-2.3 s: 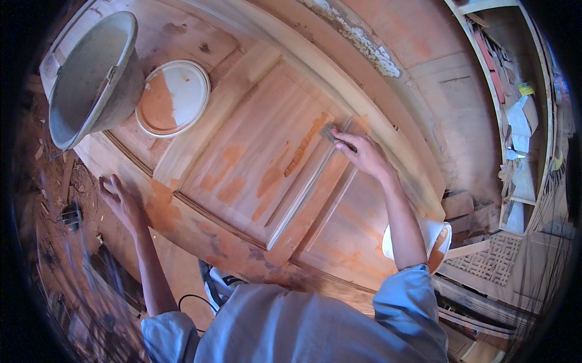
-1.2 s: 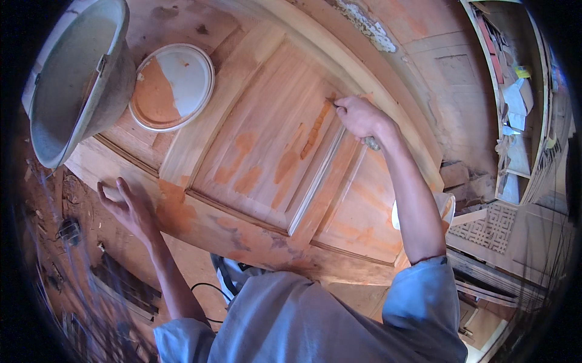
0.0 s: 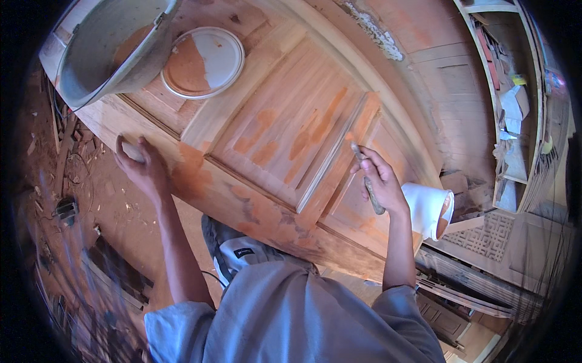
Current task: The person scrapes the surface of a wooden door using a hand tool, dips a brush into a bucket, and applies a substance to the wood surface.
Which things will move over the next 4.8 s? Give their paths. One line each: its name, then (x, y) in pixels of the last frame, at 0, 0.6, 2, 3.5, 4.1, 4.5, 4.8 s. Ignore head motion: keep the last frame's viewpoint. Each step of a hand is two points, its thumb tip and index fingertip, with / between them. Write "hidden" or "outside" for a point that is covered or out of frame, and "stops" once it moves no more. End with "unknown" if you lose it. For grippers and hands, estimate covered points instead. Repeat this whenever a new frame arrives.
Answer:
metal putty knife: (365, 174) (349, 155) (339, 127) (295, 123) (301, 114) (312, 106) (314, 102)
right hand: (361, 162)/(353, 151) (345, 151)/(337, 135) (342, 136)/(331, 119) (293, 128)/(285, 108) (302, 118)/(293, 104) (308, 105)/(300, 93) (312, 106)/(308, 92)

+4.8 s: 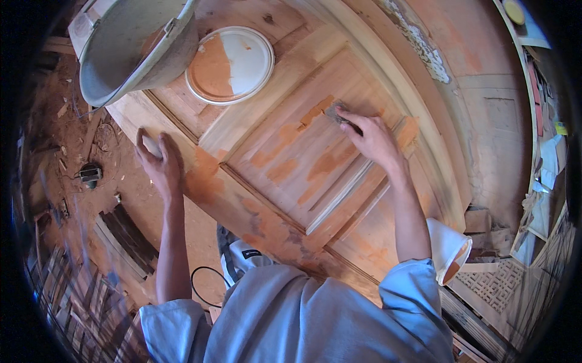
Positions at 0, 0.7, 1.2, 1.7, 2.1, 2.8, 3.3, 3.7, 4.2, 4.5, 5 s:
metal putty knife: (346, 121) (352, 108) (367, 104) (314, 132) (338, 102) (384, 87) (366, 96) (366, 92) (364, 87) (375, 100) (377, 87)
right hand: (343, 126)/(341, 109) (351, 112)/(349, 99) (364, 109)/(363, 95) (320, 145)/(300, 135) (343, 114)/(324, 107) (387, 93)/(378, 78) (367, 102)/(362, 86) (367, 94)/(361, 78) (366, 91)/(361, 79) (374, 100)/(371, 89) (363, 82)/(359, 76)

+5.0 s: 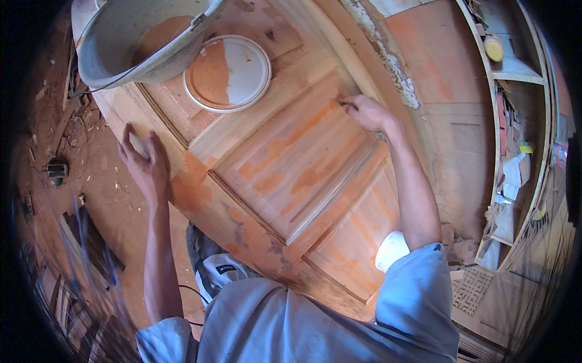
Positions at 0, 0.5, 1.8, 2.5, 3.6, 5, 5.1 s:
metal putty knife: (356, 111) (353, 104) (333, 155) (348, 140) (355, 136) (362, 125) (363, 124)
right hand: (345, 105)/(341, 99) (341, 103)/(338, 100) (335, 161)/(333, 145) (347, 146)/(345, 130) (354, 139)/(353, 127) (355, 118)/(353, 115) (355, 117)/(352, 114)

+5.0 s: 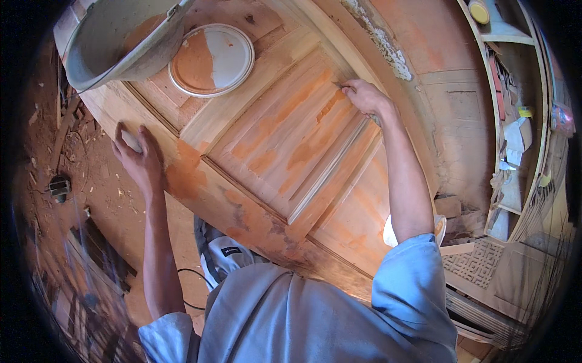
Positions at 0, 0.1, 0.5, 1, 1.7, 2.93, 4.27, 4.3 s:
metal putty knife: (354, 95) (354, 94) (362, 103) (350, 115) (369, 149) (344, 101) (336, 114) (334, 116)
right hand: (345, 89)/(343, 87) (345, 89)/(343, 87) (349, 95)/(347, 94) (337, 108)/(336, 109) (359, 140)/(359, 124) (342, 106)/(341, 95) (333, 110)/(335, 103) (332, 112)/(334, 106)

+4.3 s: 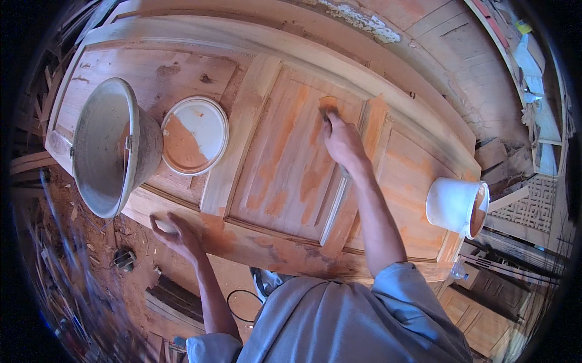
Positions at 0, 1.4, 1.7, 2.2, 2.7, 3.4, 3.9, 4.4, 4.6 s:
metal putty knife: (332, 126) (352, 124) (335, 123) (331, 119) (352, 127) (375, 117) (398, 227) (367, 281) (364, 277)
left hand: (168, 214)/(151, 216) (166, 209)/(149, 212) (167, 210)/(150, 213) (165, 212)/(149, 213) (167, 212)/(150, 215) (168, 209)/(152, 212) (167, 207)/(149, 209) (157, 196)/(144, 201) (152, 184)/(142, 186)
right hand: (327, 124)/(328, 115) (351, 125)/(353, 110) (330, 121)/(338, 111) (327, 116)/(337, 107) (343, 134)/(339, 121) (364, 126)/(362, 118) (408, 219)/(388, 211) (372, 283)/(363, 285) (369, 277)/(361, 279)

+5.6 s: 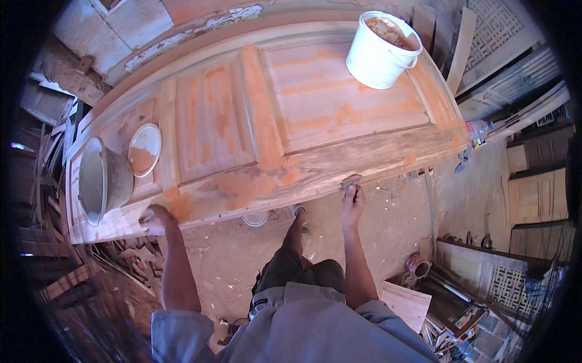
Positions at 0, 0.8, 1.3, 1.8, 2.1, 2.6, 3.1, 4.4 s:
metal putty knife: (352, 188) (390, 190) (352, 190) (401, 102) (343, 184) (346, 167) (410, 46) (400, 44)
left hand: (147, 209)/(141, 213) (151, 211)/(144, 217) (155, 216)/(148, 226) (154, 217)/(148, 224) (154, 221)/(148, 228) (155, 220)/(149, 227) (169, 200)/(158, 202) (164, 218)/(154, 220)
right hand: (350, 187)/(346, 195) (392, 182)/(393, 196) (349, 188)/(355, 186) (392, 109)/(400, 115) (329, 191)/(340, 168) (336, 170)/(342, 156) (406, 48)/(409, 42) (392, 56)/(393, 53)

